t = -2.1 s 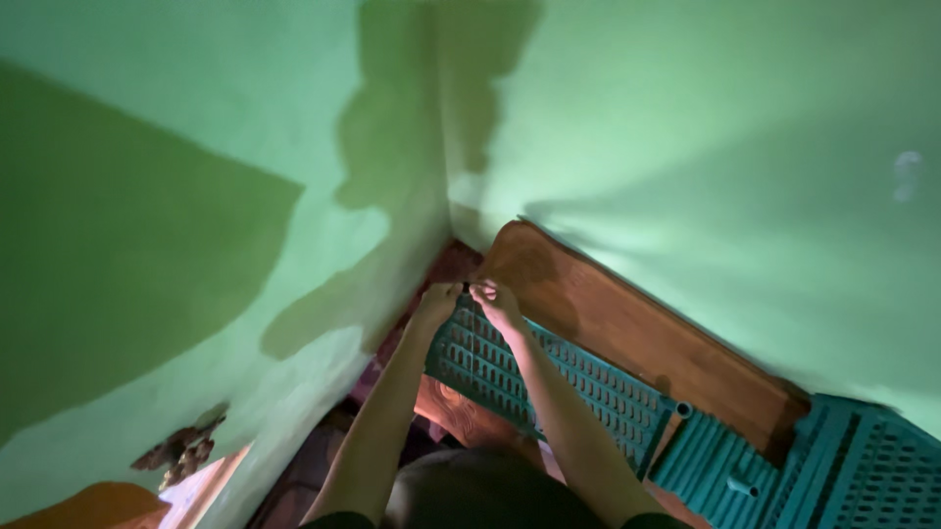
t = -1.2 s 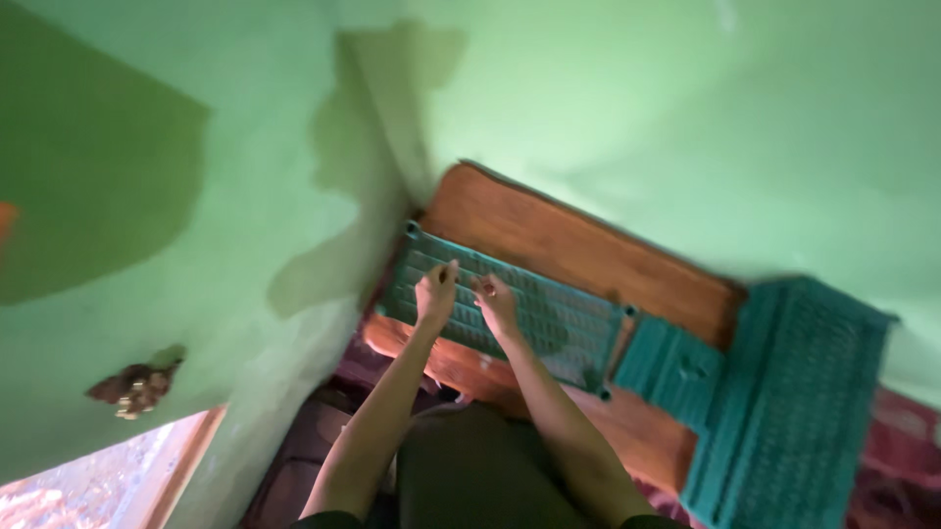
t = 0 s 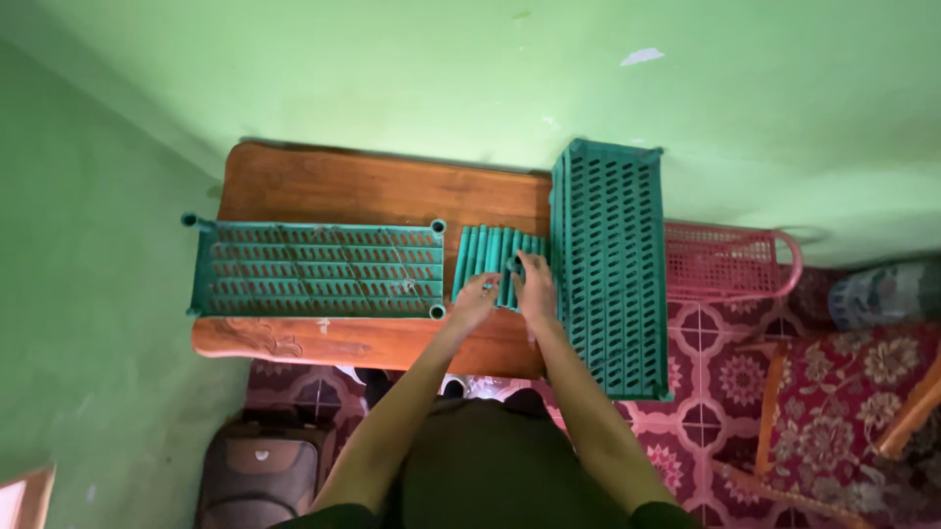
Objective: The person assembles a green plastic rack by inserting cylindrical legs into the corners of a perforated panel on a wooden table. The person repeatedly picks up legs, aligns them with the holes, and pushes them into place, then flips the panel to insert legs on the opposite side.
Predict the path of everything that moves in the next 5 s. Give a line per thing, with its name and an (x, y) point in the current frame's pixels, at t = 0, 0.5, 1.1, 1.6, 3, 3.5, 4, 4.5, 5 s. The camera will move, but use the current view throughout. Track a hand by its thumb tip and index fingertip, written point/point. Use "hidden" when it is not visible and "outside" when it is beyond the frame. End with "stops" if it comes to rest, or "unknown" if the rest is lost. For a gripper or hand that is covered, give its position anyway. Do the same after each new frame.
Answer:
green perforated rack panel: (321, 270) (321, 270) (321, 270) (321, 270) (344, 287) (340, 283) (325, 265) (313, 262) (324, 243)
short green plastic leg: (197, 222) (197, 222) (197, 222) (197, 222) (197, 222) (197, 222) (197, 222) (179, 214) (195, 192)
short green plastic leg: (515, 266) (507, 252) (318, 324) (205, 346) (200, 325) (204, 319) (194, 306) (156, 271) (154, 204)
left hand: (498, 285)/(500, 276) (453, 282)/(452, 273) (309, 322)/(312, 321) (206, 348)/(203, 345) (198, 323)/(198, 320) (199, 320)/(204, 318) (232, 307)/(234, 298) (263, 286)/(271, 277) (257, 250)/(284, 241)
right hand: (514, 276)/(519, 253) (509, 251)/(517, 243) (326, 310)/(326, 304) (207, 340)/(206, 335) (193, 317)/(194, 315) (203, 310)/(211, 307) (313, 323)/(306, 310) (293, 308)/(278, 293) (321, 272)/(316, 253)

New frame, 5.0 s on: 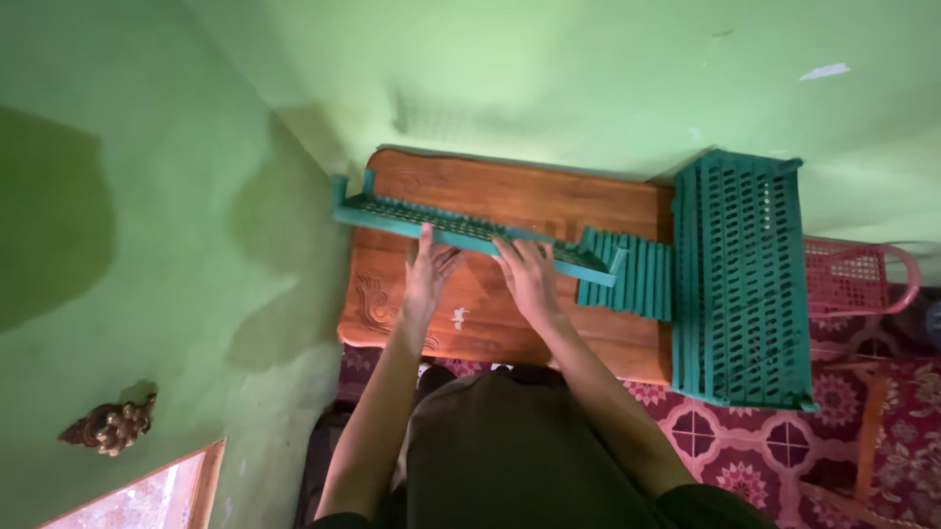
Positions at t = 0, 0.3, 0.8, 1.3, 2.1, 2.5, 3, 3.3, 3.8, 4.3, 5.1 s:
green perforated rack panel: (473, 235) (483, 246) (469, 246) (472, 250) (468, 249) (466, 251) (473, 253) (473, 253) (485, 249) (494, 243) (494, 243)
short green plastic leg: (338, 191) (346, 184) (354, 180) hidden hidden hidden hidden hidden hidden hidden hidden
long green plastic tube: hidden hidden hidden hidden hidden hidden hidden hidden (597, 265) (620, 233) (608, 211)
left hand: (422, 238)/(432, 233) (439, 252)/(451, 267) (450, 289)/(445, 287) (450, 291)/(440, 289) (446, 286)/(437, 287) (447, 289)/(438, 289) (550, 288)/(546, 289) (602, 268)/(602, 246) (604, 263)/(612, 232) (609, 263)/(601, 236) (629, 208)/(627, 190)
right hand: (494, 258)/(495, 239) (508, 240)/(509, 214) (504, 214)/(503, 193) (506, 223)/(497, 198) (577, 285)/(592, 273) (572, 301)/(589, 282) (596, 282)/(601, 270) (610, 256)/(616, 235) (592, 243)/(594, 218) (624, 200)/(628, 194) (613, 228)/(608, 217)

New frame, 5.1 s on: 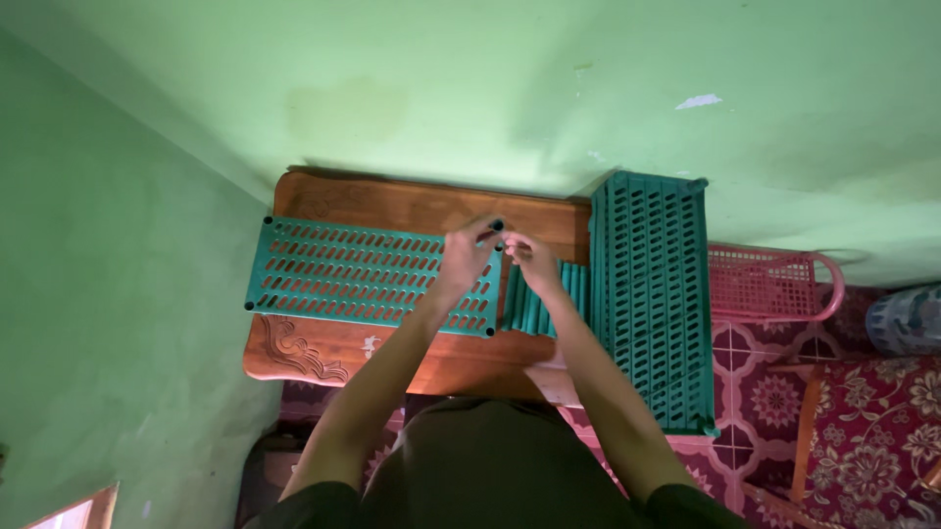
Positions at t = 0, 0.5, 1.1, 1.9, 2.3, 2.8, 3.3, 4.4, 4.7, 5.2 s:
long green plastic tube: (496, 235) (502, 239) (504, 242) (505, 243) (507, 243) (505, 242) (516, 244) (518, 232) stops
long green plastic tube: hidden hidden hidden hidden hidden hidden hidden (535, 306) (509, 295) (433, 281)
left hand: (502, 235)/(499, 217) (507, 240)/(507, 223) (517, 244)/(514, 226) (514, 248)/(514, 240) (499, 285)/(497, 245) (460, 336)/(476, 306) (489, 333)/(492, 308) (546, 332)/(523, 318) (511, 327)/(499, 313) (351, 306)/(357, 306)
right hand: (511, 249)/(508, 238) (502, 255)/(506, 245) (503, 251)/(506, 248) (506, 252)/(510, 251) (502, 251)/(508, 250) (496, 242)/(508, 242) (512, 250)/(522, 243) (547, 312)/(546, 310) (513, 309)/(518, 297) (445, 309)/(447, 295)

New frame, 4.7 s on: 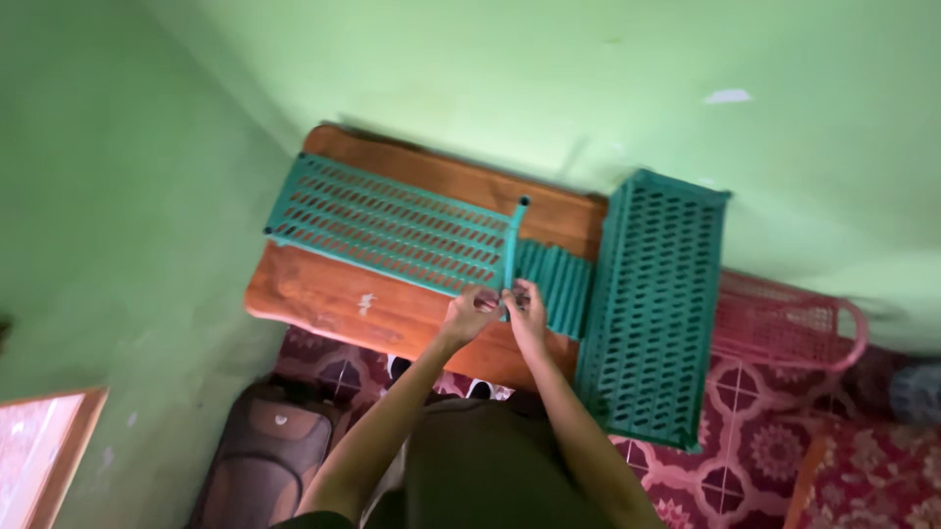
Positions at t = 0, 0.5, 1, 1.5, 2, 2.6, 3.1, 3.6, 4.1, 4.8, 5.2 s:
green perforated rack panel: (394, 225) (394, 225) (394, 225) (395, 247) (386, 242) (390, 242) (400, 246) (406, 258) stops
long green plastic tube: (507, 282) (429, 254) (355, 227) (299, 172) (289, 161) (281, 176) (285, 168) (289, 177) stops
left hand: (501, 309)/(492, 295) (350, 262)/(357, 264) (356, 275)/(369, 279) (293, 209)/(288, 189) (298, 194)/(292, 171) (292, 185)/(288, 174) (291, 174)/(293, 183) (331, 207)/(334, 207) (491, 285)/(487, 284) (553, 330)/(539, 305) (553, 330)/(536, 315)
right hand: (505, 292)/(513, 282) (438, 277)/(442, 264) (355, 226)/(365, 209) (291, 167)/(294, 147) (274, 149)/(281, 130) (267, 170)/(264, 147) (268, 161)/(275, 147) (354, 195)/(369, 208) (499, 279)/(505, 295) (580, 328)/(582, 320) (561, 315)/(586, 288)

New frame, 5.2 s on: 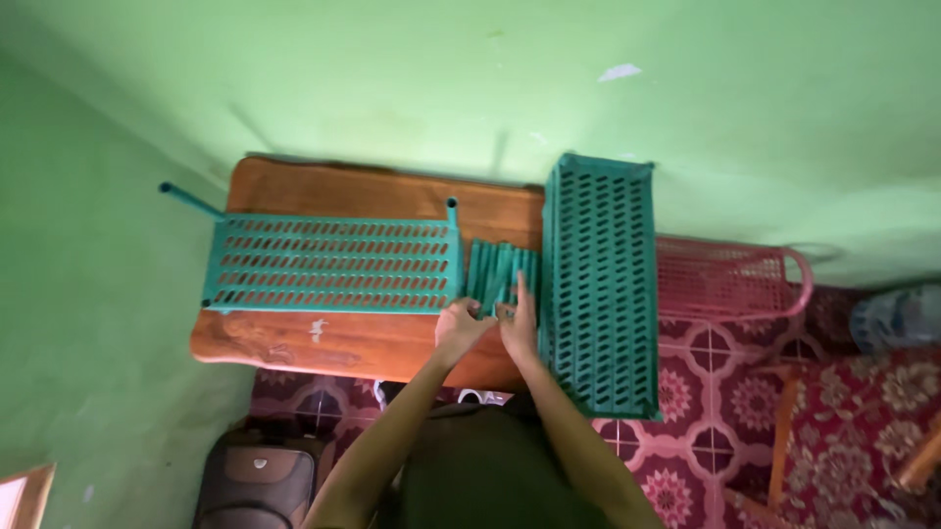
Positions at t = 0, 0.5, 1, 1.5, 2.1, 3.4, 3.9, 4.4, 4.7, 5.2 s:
long green plastic tube: (493, 285) (399, 293) (210, 341) (147, 325) (142, 324) (159, 313) (150, 303) stops
left hand: (493, 319)/(476, 307) (376, 322)/(370, 307) (194, 354)/(179, 339) (125, 335)/(106, 316) (135, 325)/(121, 311) (145, 312)/(129, 307) (164, 309)/(150, 306) (337, 303)/(335, 304) (428, 325)/(429, 321) (498, 319)/(488, 307)
right hand: (500, 303)/(520, 272) (417, 296)/(408, 267) (246, 330)/(239, 311) (189, 329)/(191, 315) (186, 324)/(179, 316) (212, 313)/(211, 305) (187, 317)/(184, 297) (346, 307)/(355, 306) (448, 321)/(455, 308) (512, 322)/(513, 311)

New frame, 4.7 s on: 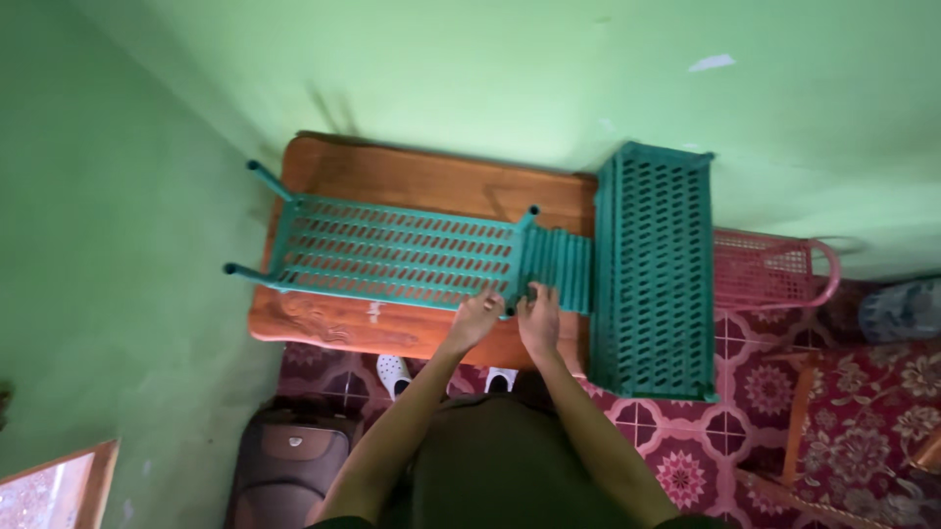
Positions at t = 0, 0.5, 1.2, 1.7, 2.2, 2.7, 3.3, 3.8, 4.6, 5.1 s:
long green plastic tube: hidden (561, 273) (551, 288) (505, 289) (508, 291) (508, 298) (504, 299) (503, 304) stops
left hand: (499, 302)/(498, 298) (563, 298)/(551, 286) (541, 298)/(532, 285) (523, 285)/(512, 269) (528, 295)/(518, 279) (531, 304)/(515, 288) (520, 307)/(514, 289) (518, 311)/(519, 290) (575, 306)/(555, 294) (572, 297)/(559, 297)
right hand: (523, 298)/(530, 285) (579, 301)/(579, 290) (554, 293)/(574, 263) (504, 304)/(508, 289) (510, 305)/(515, 298) (510, 306)/(507, 295) (505, 308)/(503, 293) (502, 309)/(503, 297) (616, 301)/(614, 294) (618, 298)/(616, 291)

